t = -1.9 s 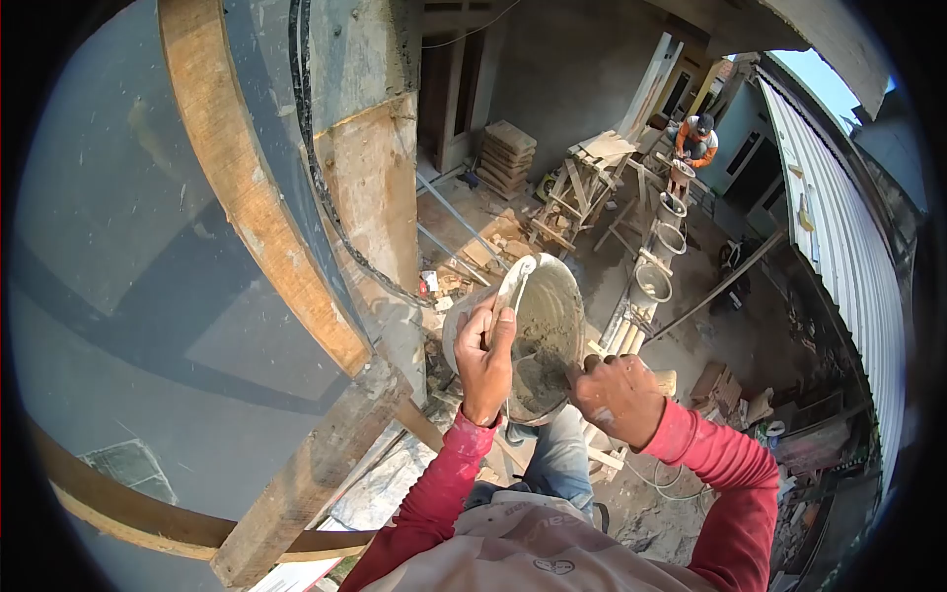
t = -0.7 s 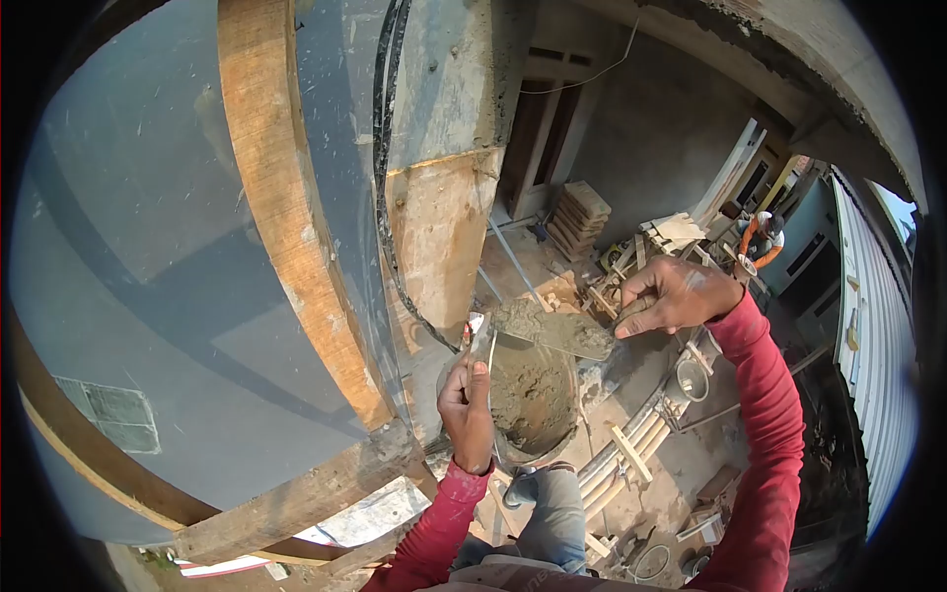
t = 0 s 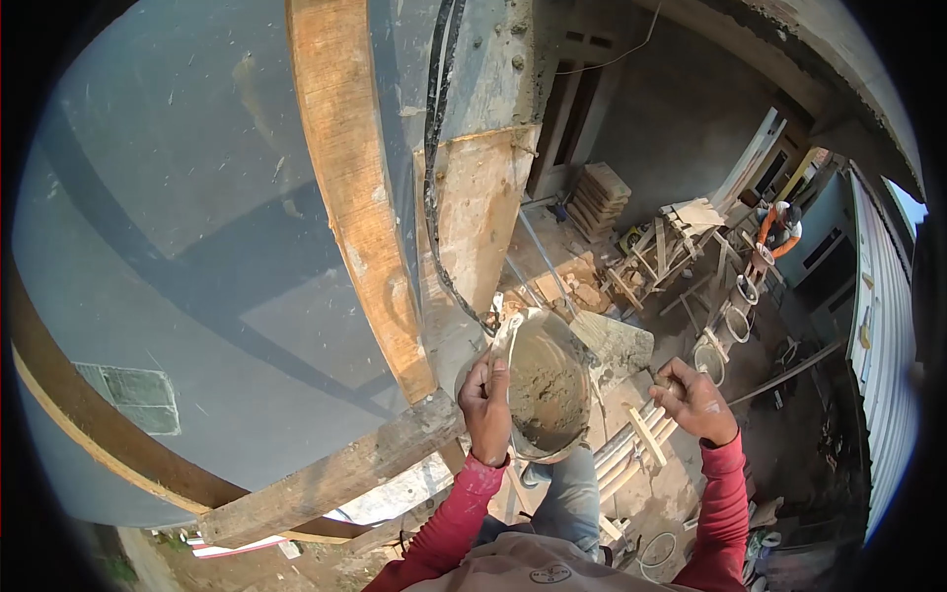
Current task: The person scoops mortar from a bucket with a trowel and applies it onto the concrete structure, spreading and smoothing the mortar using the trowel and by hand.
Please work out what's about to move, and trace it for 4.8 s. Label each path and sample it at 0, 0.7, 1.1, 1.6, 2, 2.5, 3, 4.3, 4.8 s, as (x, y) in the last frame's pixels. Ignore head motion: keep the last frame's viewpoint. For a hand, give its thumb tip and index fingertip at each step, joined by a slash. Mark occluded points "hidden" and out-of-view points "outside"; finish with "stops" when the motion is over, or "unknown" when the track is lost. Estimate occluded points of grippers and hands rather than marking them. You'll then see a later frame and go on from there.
mortar bucket with wire handle: (539, 385) (563, 444) (556, 466) (566, 461) (548, 466) (561, 469) (553, 446) (592, 413) (606, 414)
steel trowel with wooden handle: (623, 351) (641, 469) (638, 439) (708, 252) (626, 421) (620, 437) (611, 350) (771, 102) (811, 205)
left hand: (501, 360)/(506, 353) (528, 408)/(518, 432) (526, 427)/(524, 444) (524, 436)/(526, 450) (518, 431)/(520, 444) (530, 440)/(530, 451) (521, 427)/(521, 423) (546, 377)/(554, 375) (553, 374)/(562, 369)
right hand: (654, 388)/(663, 384) (621, 483)/(628, 479) (643, 452)/(626, 453) (700, 294)/(667, 286) (623, 451)/(606, 459) (611, 475)/(613, 466) (618, 388)/(627, 388) (810, 163)/(811, 171) (833, 287)/(844, 280)

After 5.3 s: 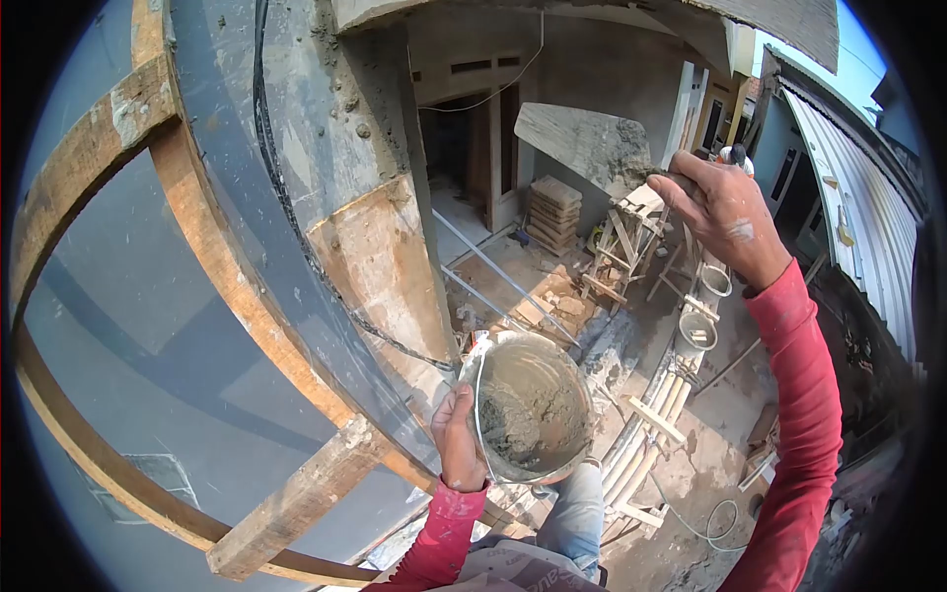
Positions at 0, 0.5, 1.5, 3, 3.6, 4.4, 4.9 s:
mortar bucket with wire handle: (530, 408) (532, 427) (521, 384) (443, 316) (459, 324) (470, 337) (476, 337)
steel trowel with wooden handle: (607, 154) (508, 53) (577, 52) (395, 62) (405, 53) (527, 298) (569, 328)
left hand: (465, 388)/(475, 381) (476, 405)/(485, 408) (458, 364)/(468, 364) (387, 296)/(400, 298) (407, 302)/(423, 298) (412, 308)/(427, 309) (415, 305)/(431, 296)
right hand: (660, 186)/(685, 182) (553, 68)/(567, 49) (615, 65)/(620, 58) (413, 74)/(434, 61) (427, 68)/(451, 44) (587, 303)/(590, 287) (628, 348)/(634, 336)

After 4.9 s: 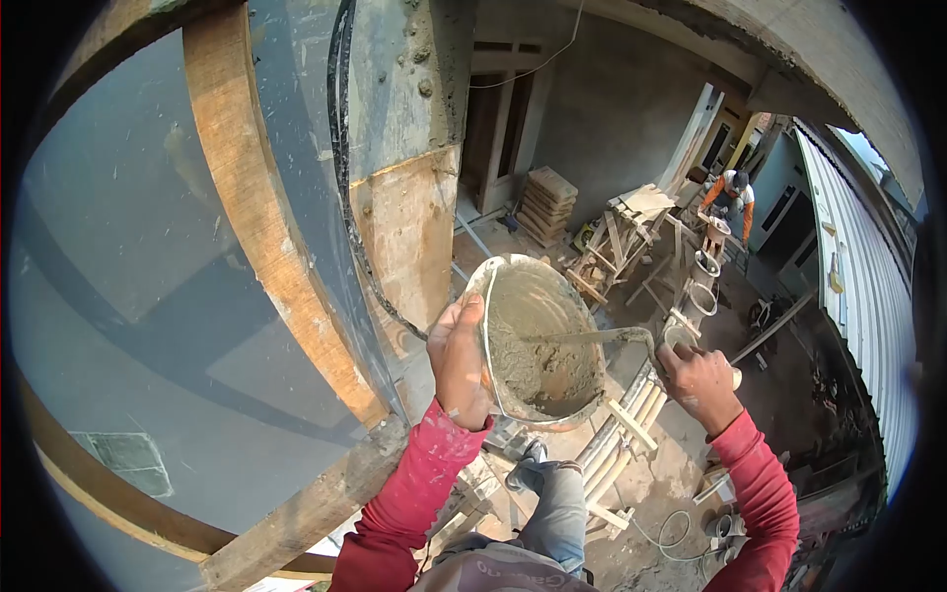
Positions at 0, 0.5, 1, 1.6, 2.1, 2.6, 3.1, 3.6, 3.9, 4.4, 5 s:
mortar bucket with wire handle: (539, 340) (538, 384) (534, 326) (514, 386) (526, 383) (527, 395) (529, 407) (543, 401) (552, 421) (537, 468) (537, 458)
steel trowel with wooden handle: (610, 336) (514, 202) (412, 123) (405, 49) outside outside (418, 11) (417, 101) (424, 112) (468, 8) (468, 16)
left hand: (475, 297)/(490, 288) (486, 320)/(497, 318) (509, 361)/(493, 331) (495, 329)/(501, 320) (492, 313)/(503, 322) (497, 314)/(507, 331) (503, 320)/(516, 323) (515, 339)/(521, 352) (526, 380)/(511, 408) (515, 434)/(510, 456) (517, 432)/(512, 450)
right hand: (663, 363)/(672, 353) (522, 202)/(507, 224) (394, 126)/(375, 147) (386, 72)/(374, 101) outside outside/(389, 9) (374, 66)/(399, 71) (425, 148)/(441, 154) (441, 154)/(453, 159) (483, 51)/(498, 38) (481, 46)/(488, 37)

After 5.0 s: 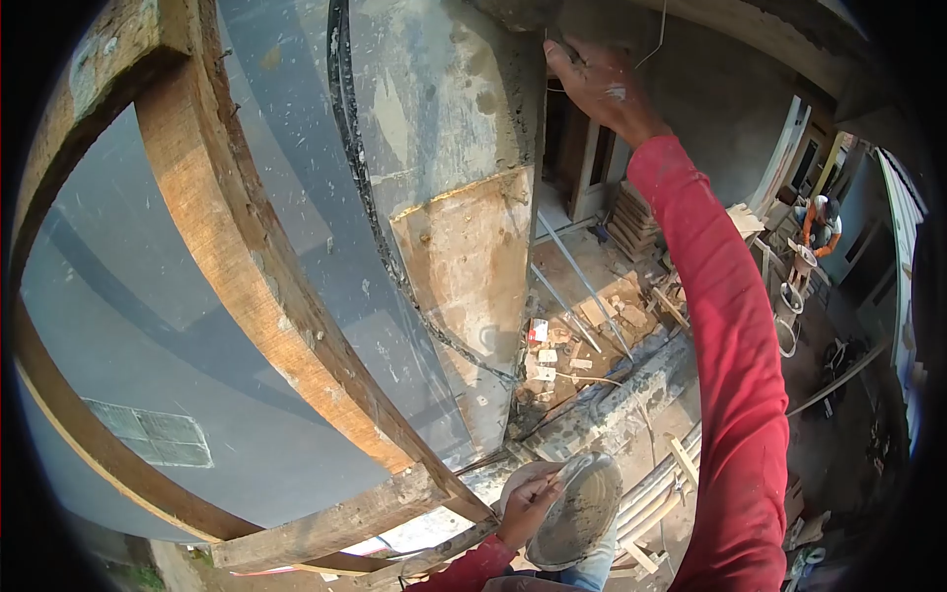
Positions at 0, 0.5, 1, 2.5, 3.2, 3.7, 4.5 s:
mortar bucket with wire handle: (571, 512) (565, 519) (570, 514) (560, 514) (590, 493) (616, 499) (649, 521)
steel trowel with wooden handle: (527, 15) (512, 70) (511, 146) (687, 521) (599, 505) (657, 496) (680, 509)
left hand: (558, 483)/(549, 499) (553, 487)/(539, 507) (555, 484)/(543, 506) (547, 483)/(548, 496) (577, 465)/(587, 465) (610, 457)/(618, 460) (519, 574)/(509, 561)
right hand: (544, 52)/(555, 40) (549, 115)/(565, 116) (557, 163)/(574, 157) (666, 528)/(667, 530) (576, 544)/(575, 546) (632, 517)/(632, 527) (663, 509)/(661, 518)

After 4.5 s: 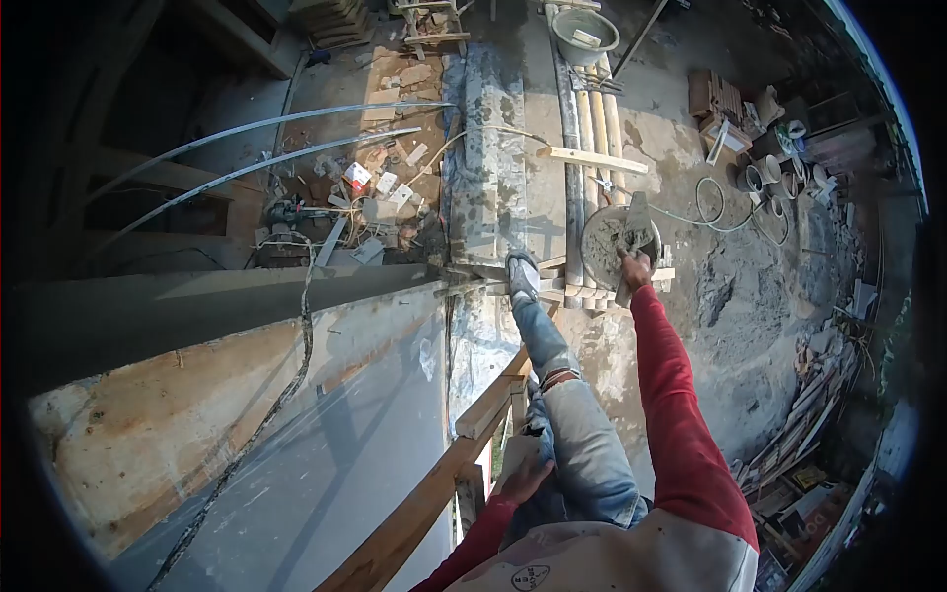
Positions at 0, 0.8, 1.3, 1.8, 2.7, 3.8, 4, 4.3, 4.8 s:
steel trowel with wooden handle: (636, 229) hidden hidden (553, 317) (435, 467) (436, 484) (446, 478) (443, 498) (519, 412)

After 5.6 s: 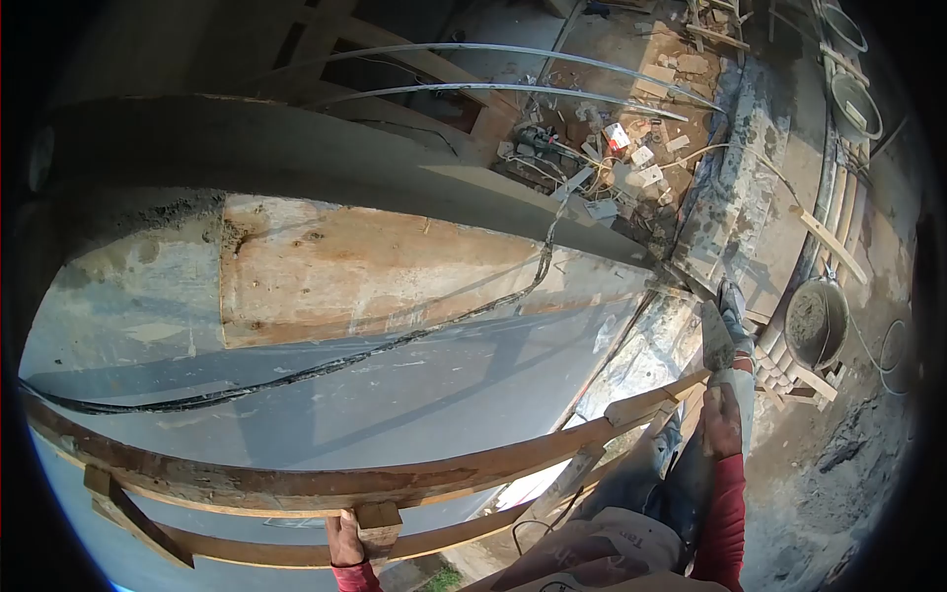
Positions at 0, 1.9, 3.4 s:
steel trowel with wooden handle: (718, 346) (732, 398) (637, 431)
left hand: (338, 510)/(343, 497) (373, 498)/(359, 489) (335, 508)/(332, 486)
right hand: (706, 391)/(711, 379) (710, 445)/(724, 425) (643, 487)/(668, 471)

